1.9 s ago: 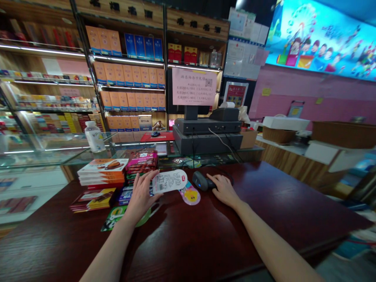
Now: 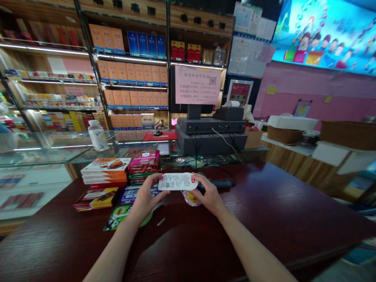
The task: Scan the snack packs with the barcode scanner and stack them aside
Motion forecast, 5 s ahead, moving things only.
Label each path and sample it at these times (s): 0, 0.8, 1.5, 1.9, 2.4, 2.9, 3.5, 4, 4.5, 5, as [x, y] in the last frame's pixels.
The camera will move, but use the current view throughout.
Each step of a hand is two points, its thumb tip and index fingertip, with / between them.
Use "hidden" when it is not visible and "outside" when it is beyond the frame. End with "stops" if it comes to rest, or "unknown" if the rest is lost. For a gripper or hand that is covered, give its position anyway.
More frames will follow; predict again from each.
green panda lollipop pack: [177, 182] [177, 180] [177, 178] [176, 180] [176, 182] [160, 189] [126, 214] [126, 216] stops
left hand: [166, 191]/[161, 178] [161, 184]/[163, 183] [159, 182]/[153, 173] [159, 182]/[158, 174] [162, 193]/[160, 172] [144, 197]/[144, 176] [106, 228]/[115, 200] [107, 231]/[118, 204] [104, 232]/[114, 207] [102, 231]/[112, 206]
right hand: [191, 190]/[190, 177] [195, 183]/[195, 172] [193, 187]/[191, 171] [191, 188]/[189, 172] [189, 191]/[189, 174] [175, 198]/[176, 179] [142, 224]/[147, 200] stops

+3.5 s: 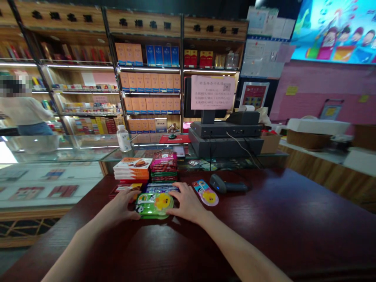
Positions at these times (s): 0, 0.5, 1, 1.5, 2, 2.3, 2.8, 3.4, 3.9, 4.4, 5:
pink and blue lollipop pack: [205, 192] [205, 192] [205, 192] [205, 192] [205, 192] [205, 192] [205, 192] [207, 191] [206, 190] [201, 184] [198, 188]
left hand: [137, 215]/[141, 194] [136, 218]/[143, 197] [135, 219]/[141, 200] [133, 218]/[138, 199] [143, 210]/[146, 194] [149, 207]/[151, 191] [166, 202]/[166, 186] [190, 199]/[191, 184] [193, 195]/[194, 183] [189, 192]/[190, 174] [183, 194]/[191, 176]
right hand: [166, 215]/[168, 195] [165, 216]/[167, 198] [165, 217]/[167, 198] [165, 217]/[168, 198] [170, 213]/[173, 196] [176, 210]/[178, 193] [193, 202]/[193, 188] [205, 201]/[203, 190] [206, 199]/[202, 187] [209, 200]/[202, 180] [211, 202]/[199, 184]

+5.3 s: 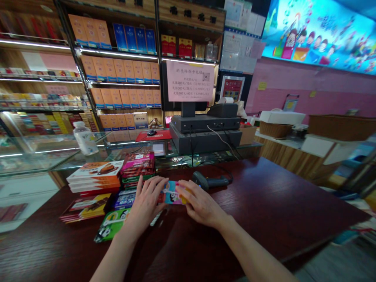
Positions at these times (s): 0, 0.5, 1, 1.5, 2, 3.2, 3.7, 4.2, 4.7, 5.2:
pink and blue lollipop pack: [175, 193] [171, 184] [174, 188] [175, 186] [176, 183] [175, 185] [175, 186] [174, 186] [168, 180] [165, 179]
left hand: [163, 199]/[168, 180] [160, 194]/[159, 175] [163, 198]/[163, 177] [165, 197]/[162, 179] [160, 190]/[164, 183] [163, 196]/[160, 173] [164, 197]/[163, 176] [163, 197]/[161, 177] [159, 192]/[154, 174] [157, 190]/[151, 173]
right hand: [190, 202]/[176, 188] [195, 191]/[191, 172] [189, 196]/[186, 178] [190, 194]/[188, 180] [194, 185]/[190, 177] [195, 185]/[192, 179] [195, 186]/[192, 179] [197, 184]/[192, 177] [216, 183]/[205, 170] [215, 188]/[206, 173]

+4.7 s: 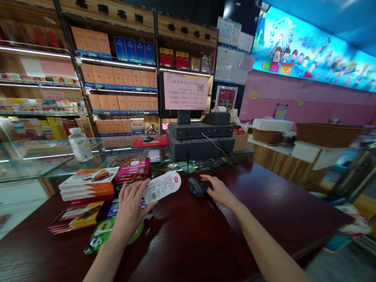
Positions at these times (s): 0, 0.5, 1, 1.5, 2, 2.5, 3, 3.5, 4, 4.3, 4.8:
dark grey barcode scanner: [203, 188] [202, 189] [198, 190] [187, 192] [176, 199] [176, 203] [180, 202] [192, 198] [197, 194] stops
left hand: [153, 199]/[149, 180] [151, 197]/[146, 179] [149, 199]/[145, 180] [147, 198]/[144, 179] [145, 198]/[143, 178] [145, 198]/[145, 178] [145, 198]/[145, 178] [146, 198]/[145, 178] [147, 198]/[146, 178] [147, 198]/[146, 178] [150, 199]/[149, 180]
right hand: [210, 189]/[200, 177] [210, 194]/[201, 179] [206, 195]/[198, 182] [197, 195]/[187, 182] [187, 203]/[177, 186] [186, 207]/[175, 190] [189, 207]/[178, 189] [201, 201]/[190, 189] [205, 199]/[195, 188] [208, 201]/[194, 188] [201, 188]/[192, 179]

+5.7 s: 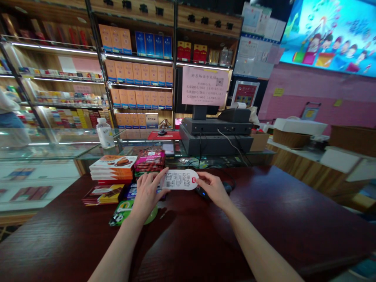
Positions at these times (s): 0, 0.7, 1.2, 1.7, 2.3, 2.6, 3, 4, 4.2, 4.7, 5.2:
pink and blue lollipop pack: [180, 179] [170, 179] [150, 188] [139, 199] [136, 208] stops
left hand: [166, 188]/[166, 169] [151, 178]/[152, 170] [132, 190]/[131, 189] [116, 208]/[117, 196] [113, 220]/[114, 205] [113, 221]/[115, 206] [114, 221]/[115, 206] [113, 204]/[114, 197] [119, 199]/[121, 191] [149, 166]/[143, 144] [162, 157]/[161, 148]
right hand: [196, 180]/[192, 175] [186, 185]/[184, 179] [165, 196]/[165, 185] [154, 209]/[155, 190] [154, 213]/[152, 195] [155, 213]/[152, 195] [156, 212]/[153, 197] [168, 204]/[161, 193] [177, 198]/[169, 189] [185, 201]/[173, 198] [188, 196]/[177, 194]

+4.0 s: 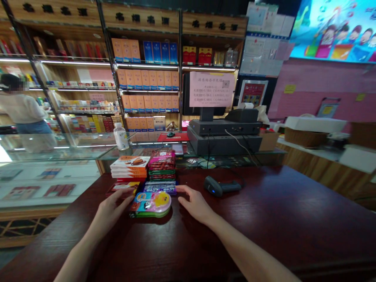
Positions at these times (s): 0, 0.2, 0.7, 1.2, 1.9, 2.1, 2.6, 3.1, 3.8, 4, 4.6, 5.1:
left hand: [134, 197]/[133, 191] [139, 192]/[138, 187] [163, 163]/[159, 144] [175, 155]/[174, 147] [172, 177]/[172, 175] [171, 182]/[171, 181] [170, 192]/[169, 186] [172, 201]/[173, 187] [168, 204]/[171, 187] [166, 202]/[170, 187] [158, 212]/[168, 187] [159, 212]/[169, 188]
right hand: [181, 199]/[174, 189] [189, 194]/[182, 185] [196, 196]/[186, 193] [200, 192]/[189, 190] [198, 193]/[189, 192] [198, 193]/[189, 193] [200, 191]/[191, 191] [206, 186]/[197, 185] [214, 177]/[207, 177] [214, 178]/[207, 177] [213, 180]/[206, 179] [211, 180]/[204, 181]

